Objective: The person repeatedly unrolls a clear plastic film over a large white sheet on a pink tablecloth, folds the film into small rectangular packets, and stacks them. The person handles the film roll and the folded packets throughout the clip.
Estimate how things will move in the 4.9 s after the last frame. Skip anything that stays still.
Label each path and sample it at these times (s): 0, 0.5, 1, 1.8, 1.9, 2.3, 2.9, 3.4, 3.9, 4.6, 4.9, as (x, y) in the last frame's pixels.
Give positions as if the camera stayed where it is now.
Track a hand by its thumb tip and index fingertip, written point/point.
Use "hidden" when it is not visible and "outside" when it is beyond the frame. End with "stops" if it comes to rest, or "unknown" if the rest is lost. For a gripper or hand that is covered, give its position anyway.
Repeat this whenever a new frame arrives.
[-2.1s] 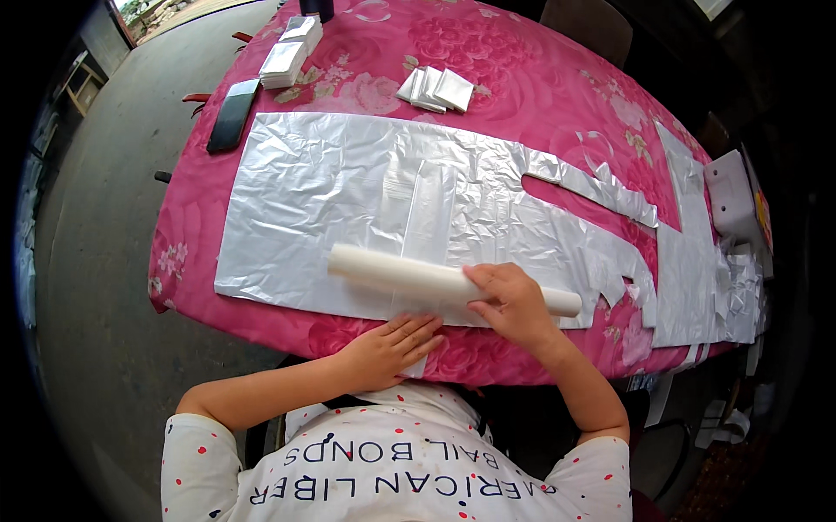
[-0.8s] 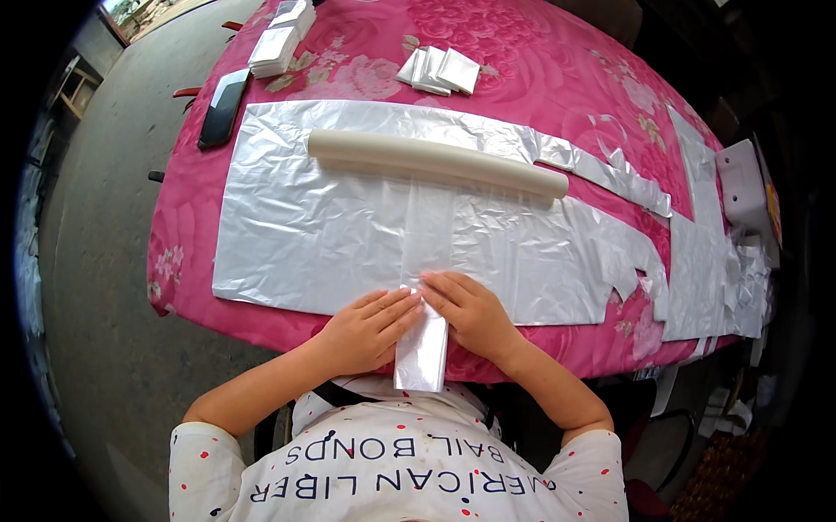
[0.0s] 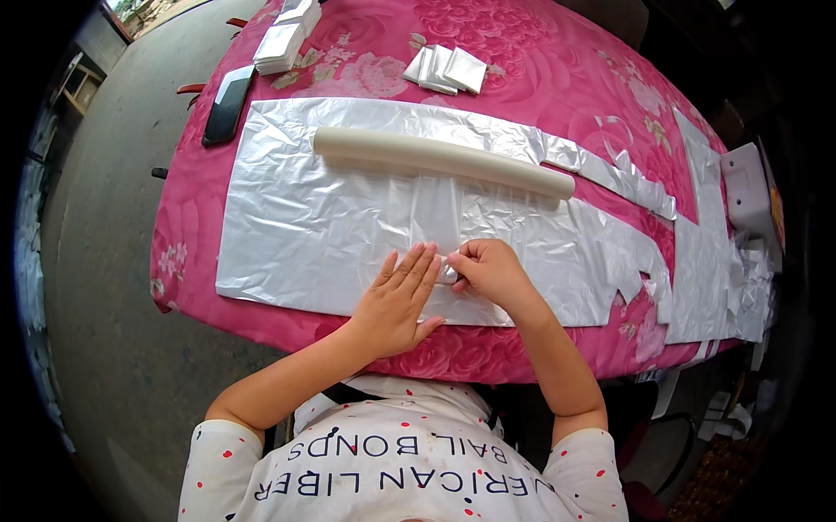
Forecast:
white plastic tube roller: (445, 155) (445, 155) (445, 155) (445, 155) (445, 155) (445, 155) (445, 155) (445, 155) (445, 155) (446, 191) (466, 243)
thin clear plastic bag: (435, 241) (439, 241) (436, 259) (417, 245) (414, 248) (425, 252) hidden hidden (468, 76) stops
left hand: (437, 318)/(437, 259) (431, 306)/(434, 251) (415, 306)/(435, 280) (400, 262)/(375, 214) (398, 264)/(380, 210) (442, 298)/(419, 226) (355, 360)/(360, 339) (331, 376)/(332, 368) (336, 348)/(340, 330) (400, 339)/(407, 300) (474, 323)/(483, 258)
right hand: (449, 257)/(452, 267) (451, 277)/(452, 237) (462, 271)/(442, 258) (439, 253)/(443, 260) (439, 255)/(441, 262) (436, 264)/(443, 262) (368, 275)/(376, 215) (332, 374)/(324, 350) (473, 83)/(472, 85) (507, 256)/(514, 223) (499, 299)/(495, 265)

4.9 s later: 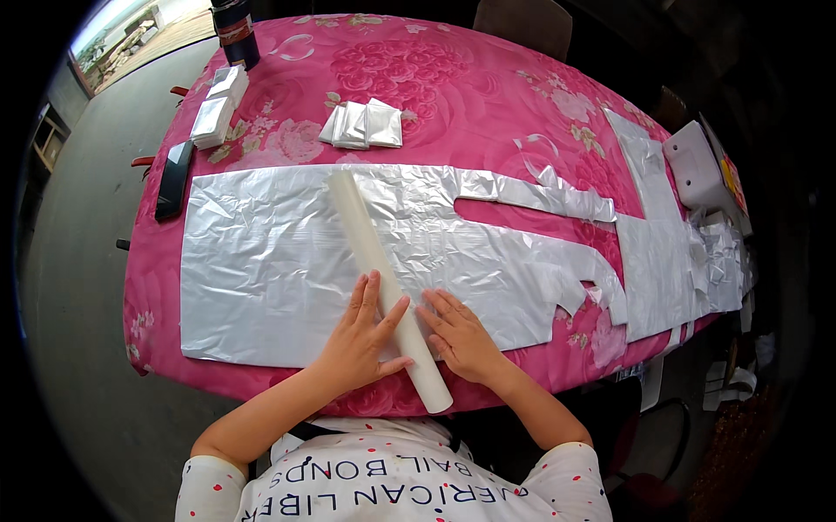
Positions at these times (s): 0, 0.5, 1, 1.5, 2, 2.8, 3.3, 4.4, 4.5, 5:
white plastic tube roller: (387, 290) (436, 295) (437, 295) (438, 296) (438, 294) (441, 304) stops
thin clear plastic bag: (350, 256) (350, 256) (350, 256) (389, 265) (376, 265) (334, 262) (340, 257) (339, 242) (338, 243) (336, 249)
left hand: (412, 361)/(409, 301) (456, 369)/(459, 323) (456, 367)/(461, 324) (459, 366)/(465, 322) (373, 302)/(374, 295) (416, 304)/(422, 267) (425, 308)/(423, 263) (428, 320)/(425, 275) (430, 322)/(426, 276) (427, 328)/(416, 301)
right hand: (435, 335)/(426, 304) (589, 265)/(600, 247) (580, 261)/(585, 245) (582, 259)/(590, 257) (416, 393)/(429, 347) (434, 406)/(468, 355) (452, 216)/(438, 223) (236, 277)/(229, 247) (229, 305)/(224, 269) (414, 286)/(405, 258)

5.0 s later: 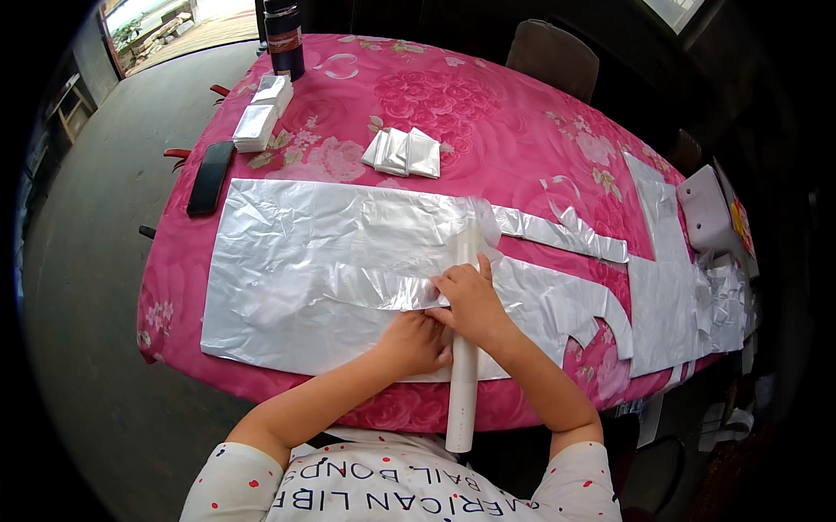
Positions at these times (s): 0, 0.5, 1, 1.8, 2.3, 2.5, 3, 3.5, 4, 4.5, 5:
white plastic tube roller: (465, 342) (465, 342) (461, 337) (270, 316) (220, 295) (231, 311) (284, 308) (336, 349) (326, 393) (330, 401) (340, 395)
thin clear plastic bag: (362, 268) (366, 269) (355, 274) (306, 275) (265, 247) (282, 266) (342, 253) (362, 311) (361, 344) (391, 324) (424, 300)
left hand: (446, 350)/(438, 324) (449, 346)/(449, 293) (440, 353)/(436, 291) (238, 399)/(226, 360) (258, 406)/(224, 361) (254, 423)/(256, 378) (278, 414)/(315, 407) (320, 392)/(329, 390) (299, 428)/(318, 425) (306, 457)/(312, 437) (289, 415)/(300, 384)
right hand: (439, 309)/(433, 283) (599, 263)/(608, 257) (459, 371)/(453, 324) (287, 326)/(270, 291) (220, 276)/(231, 231) (225, 283)/(248, 254) (282, 286)/(284, 257) (339, 294)/(354, 278) (414, 258)/(409, 265) (447, 250)/(447, 253) (473, 222)/(471, 227)

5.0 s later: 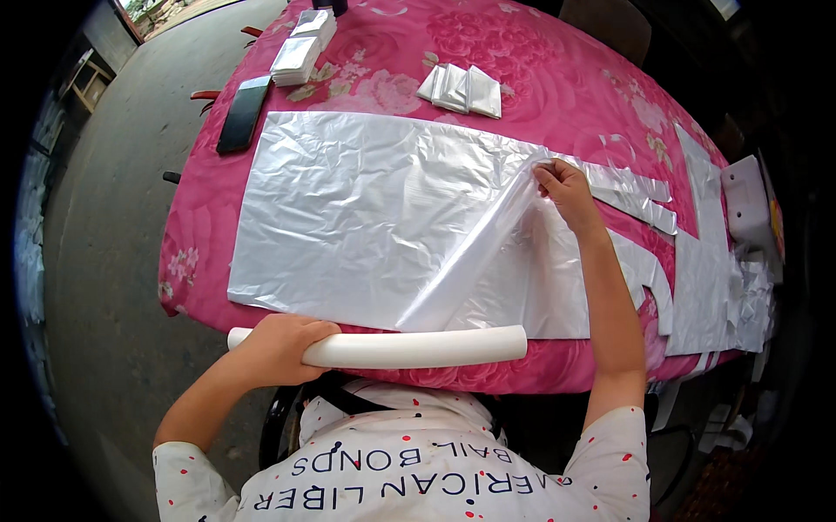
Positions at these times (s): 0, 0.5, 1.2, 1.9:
white plastic tube roller: (381, 348) (428, 282) (479, 246) (454, 274)
thin clear plastic bag: (475, 248) (442, 226) (425, 250) (436, 239)
left hand: (324, 371)/(339, 335) (417, 368)/(435, 325) (425, 393)/(440, 337) (427, 391)/(447, 341)
right hand: (535, 169)/(531, 174) (471, 163)/(470, 165) (490, 266)/(489, 230) (466, 292)/(452, 260)

